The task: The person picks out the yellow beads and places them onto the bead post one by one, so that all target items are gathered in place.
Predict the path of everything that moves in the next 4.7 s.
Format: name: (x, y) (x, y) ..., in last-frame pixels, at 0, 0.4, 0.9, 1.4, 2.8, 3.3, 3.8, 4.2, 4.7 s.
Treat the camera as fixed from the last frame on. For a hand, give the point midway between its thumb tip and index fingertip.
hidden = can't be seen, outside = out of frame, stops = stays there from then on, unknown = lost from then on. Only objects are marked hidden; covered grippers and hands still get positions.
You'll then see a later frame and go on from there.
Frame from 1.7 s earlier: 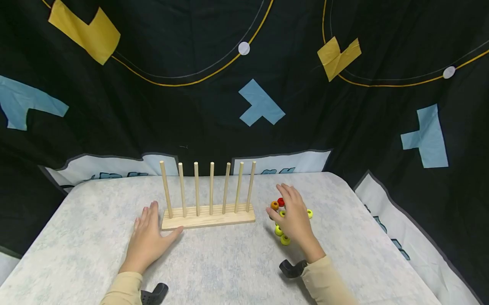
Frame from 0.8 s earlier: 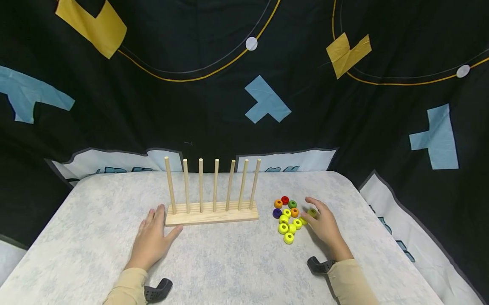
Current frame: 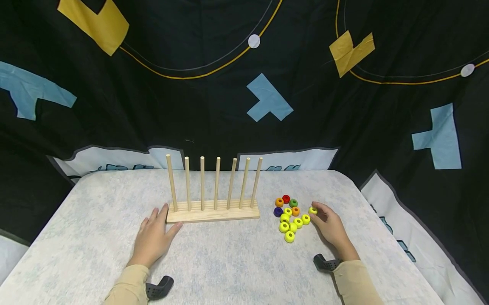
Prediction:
yellow bead: (313, 211) (313, 210) (313, 208) (302, 183) (183, 144) (168, 150) (167, 154) (168, 158) (175, 209)
right hand: (305, 207) (306, 206) (304, 205) (293, 182) (177, 146) (162, 151) (161, 155) (162, 159) (162, 160)

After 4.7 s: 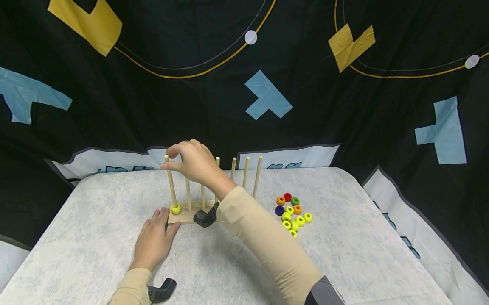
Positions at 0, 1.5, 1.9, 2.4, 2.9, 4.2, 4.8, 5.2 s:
yellow bead: (308, 218) (308, 218) (308, 218) (307, 216) (307, 216) (288, 161) (271, 149) (262, 143)
right hand: (160, 161) (261, 161) (290, 190) (298, 211) (298, 215) (280, 161) (264, 149) (255, 144)

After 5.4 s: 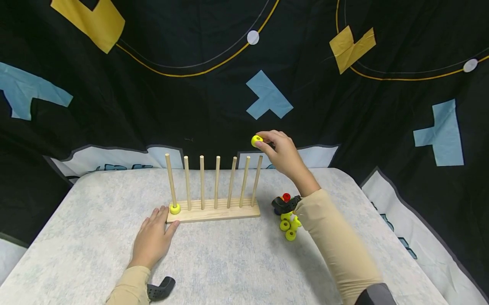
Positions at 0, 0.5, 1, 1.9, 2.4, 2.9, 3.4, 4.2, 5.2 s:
yellow bead: (257, 141) (239, 140) (218, 140) (172, 146) (166, 151) (167, 153) (167, 154) (166, 155) (175, 203)
right hand: (249, 141) (232, 140) (211, 142) (167, 148) (161, 153) (162, 154) (161, 156) (162, 156) (169, 150)

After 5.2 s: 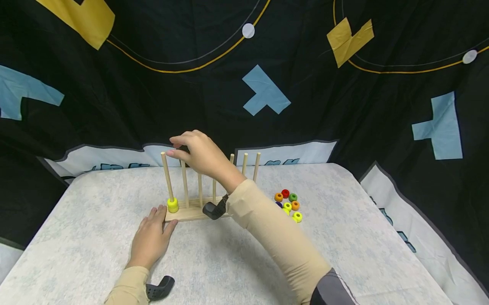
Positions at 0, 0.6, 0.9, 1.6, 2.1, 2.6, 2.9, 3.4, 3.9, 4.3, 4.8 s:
yellow bead: (297, 217) (297, 217) (297, 217) (297, 217) (297, 217) (297, 217) (297, 217) (298, 216) (299, 213) (300, 202) (291, 175)
right hand: (165, 148) (206, 135) (240, 130) (273, 159) (280, 182) (286, 200) (290, 208) (289, 214) (290, 212) (291, 200) (284, 173)

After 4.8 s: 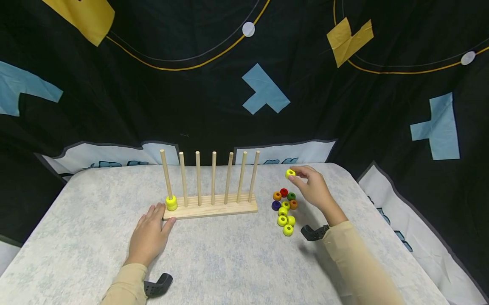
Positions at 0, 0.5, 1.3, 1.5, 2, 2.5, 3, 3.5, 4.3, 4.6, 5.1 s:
yellow bead: (290, 174) (272, 148) (234, 134) (222, 134) (191, 143) (167, 144) (162, 148) (171, 196) stops
right hand: (283, 173) (264, 148) (227, 135) (215, 135) (184, 144) (161, 147) (156, 150) (157, 150) (181, 144) (201, 146) (235, 169)

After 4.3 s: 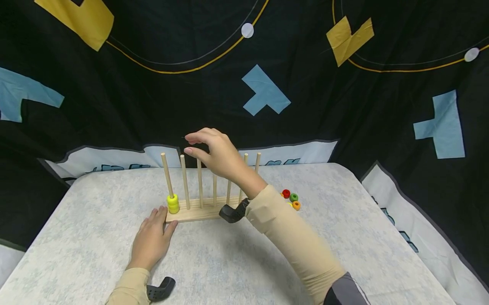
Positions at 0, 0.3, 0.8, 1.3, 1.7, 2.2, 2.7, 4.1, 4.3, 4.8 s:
yellow bead: (290, 233) (290, 233) (290, 233) (290, 233) (290, 233) (290, 233) (291, 232) (285, 196) (283, 179) (270, 147)
right hand: (181, 147) (201, 148) (236, 171) (255, 199) (271, 217) (282, 228) (282, 231) (275, 195) (273, 179) (262, 147)

